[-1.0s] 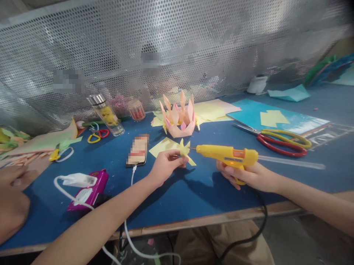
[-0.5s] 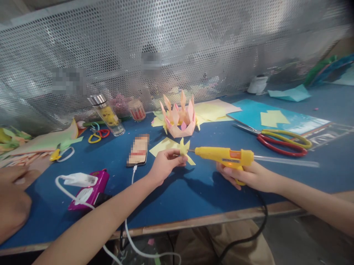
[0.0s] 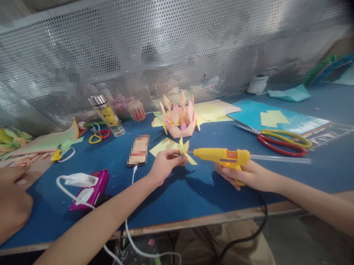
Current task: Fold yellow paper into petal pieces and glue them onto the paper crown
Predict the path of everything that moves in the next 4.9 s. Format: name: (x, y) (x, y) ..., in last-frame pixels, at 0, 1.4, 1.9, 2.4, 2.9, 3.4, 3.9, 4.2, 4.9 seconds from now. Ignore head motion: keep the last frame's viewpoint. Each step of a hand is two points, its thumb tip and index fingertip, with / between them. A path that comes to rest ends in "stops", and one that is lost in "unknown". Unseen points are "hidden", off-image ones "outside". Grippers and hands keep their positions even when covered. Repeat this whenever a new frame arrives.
yellow hot glue gun: (227, 157) (221, 153) (102, 134) (106, 155) stops
folded yellow paper petal piece: (184, 150) (155, 131) (147, 169) (139, 214) (181, 146) (195, 151) (194, 149) (193, 150) (197, 147)
left hand: (190, 157)/(187, 154) (161, 137)/(158, 132) unknown
right hand: (220, 169)/(231, 181) (215, 164)/(216, 169) (96, 133)/(100, 140) unknown

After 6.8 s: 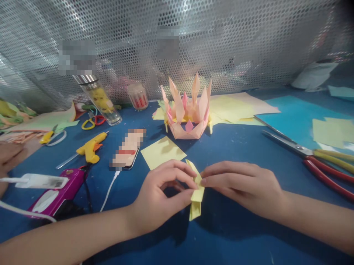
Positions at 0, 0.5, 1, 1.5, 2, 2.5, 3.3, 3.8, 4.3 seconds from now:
folded yellow paper petal piece: (197, 190) (193, 185) (193, 186) (194, 188) (193, 188) (194, 191) (197, 184) (200, 187) (201, 198)
left hand: (197, 194)/(199, 196) (195, 192)/(192, 187) (194, 193)/(192, 193) (195, 193)/(188, 194) (195, 194)/(183, 191) (194, 193)/(185, 195) (197, 184)/(198, 170) (191, 184)/(200, 191) (191, 208)/(208, 217)
right hand: (215, 179)/(205, 187) (203, 185)/(203, 184) (198, 183)/(213, 168) (200, 188)/(214, 174) (201, 190)/(211, 177) (200, 192)/(216, 177) (208, 182)/(214, 173) (221, 196)/(213, 210) (236, 223)/(203, 212)

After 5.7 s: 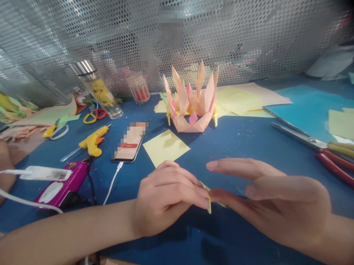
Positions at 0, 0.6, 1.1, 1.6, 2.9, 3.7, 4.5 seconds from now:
folded yellow paper petal piece: (207, 195) (197, 179) (199, 168) stops
left hand: (199, 196)/(208, 209) (196, 170)/(203, 163) (191, 162)/(187, 161) (193, 164)/(195, 165) (190, 164)/(194, 167) (193, 164)/(195, 166) (197, 169)/(197, 156)
right hand: (211, 185)/(244, 205) (209, 161)/(212, 146) (214, 151)/(224, 146) (212, 152)/(219, 153) (216, 152)/(219, 144) (212, 158)/(215, 150) (207, 166)/(204, 166)

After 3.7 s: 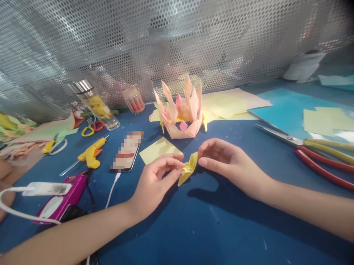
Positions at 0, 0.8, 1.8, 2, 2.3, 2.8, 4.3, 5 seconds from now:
folded yellow paper petal piece: (189, 169) (188, 170) (185, 177) (185, 177) (186, 176) (186, 176) (188, 182) (187, 175)
left hand: (182, 169)/(184, 171) (186, 173)/(187, 161) (196, 184)/(194, 177) (195, 181)/(193, 177) (195, 178)/(192, 177) (195, 180)/(190, 175) (199, 203)/(194, 169) (200, 193)/(182, 171)
right hand: (197, 162)/(201, 154) (194, 170)/(194, 170) (192, 185)/(199, 190) (191, 186)/(198, 187) (190, 190)/(204, 189) (193, 191)/(199, 186) (195, 195)/(183, 154) (193, 187)/(190, 181)

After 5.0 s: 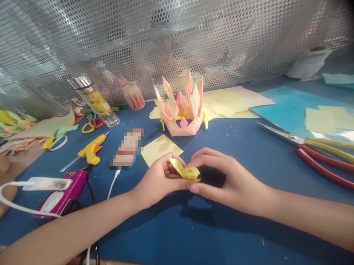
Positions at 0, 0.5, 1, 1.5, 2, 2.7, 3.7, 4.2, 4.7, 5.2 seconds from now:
yellow hot glue gun: (91, 149) (91, 149) (91, 149) (91, 149) (91, 149) (91, 149) (77, 136) (70, 133) (56, 129) (20, 118)
folded yellow paper petal piece: (187, 172) (191, 169) (192, 167) (195, 175) (194, 175) (193, 172) (202, 189) (209, 178) (206, 176) (203, 174)
left hand: (199, 190)/(182, 168) (191, 165)/(185, 167) (190, 166)/(185, 167) (194, 187)/(185, 187) (195, 184)/(183, 186) (194, 182)/(181, 172) (109, 131)/(101, 131) unknown
right hand: (192, 184)/(190, 178) (192, 172)/(195, 173) (198, 166)/(197, 170) (204, 173)/(199, 175) (205, 177)/(200, 179) (204, 174)/(200, 176) (223, 190)/(208, 194) (224, 177)/(211, 177) (214, 176)/(202, 155) (213, 175)/(214, 156)

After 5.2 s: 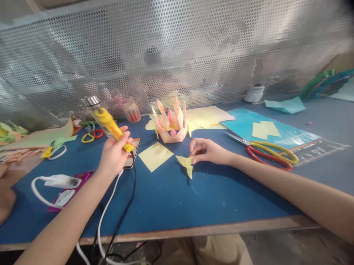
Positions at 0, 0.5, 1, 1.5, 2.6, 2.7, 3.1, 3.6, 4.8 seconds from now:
yellow hot glue gun: (111, 125) (149, 143) (156, 148) stops
folded yellow paper petal piece: (187, 163) (186, 161) (186, 163) (186, 163) (186, 159) (186, 158) (185, 155) stops
left hand: (130, 133)/(126, 133) (144, 153)/(143, 147) (156, 156)/(149, 152) (153, 157)/(148, 156) (151, 157)/(148, 158) (150, 157)/(148, 157) (149, 156)/(148, 154) stops
right hand: (192, 163)/(193, 152) (190, 161)/(191, 152) (189, 162)/(190, 155) (189, 162)/(193, 157) (189, 159)/(194, 155) (189, 158)/(195, 154) (190, 155)/(196, 152) stops

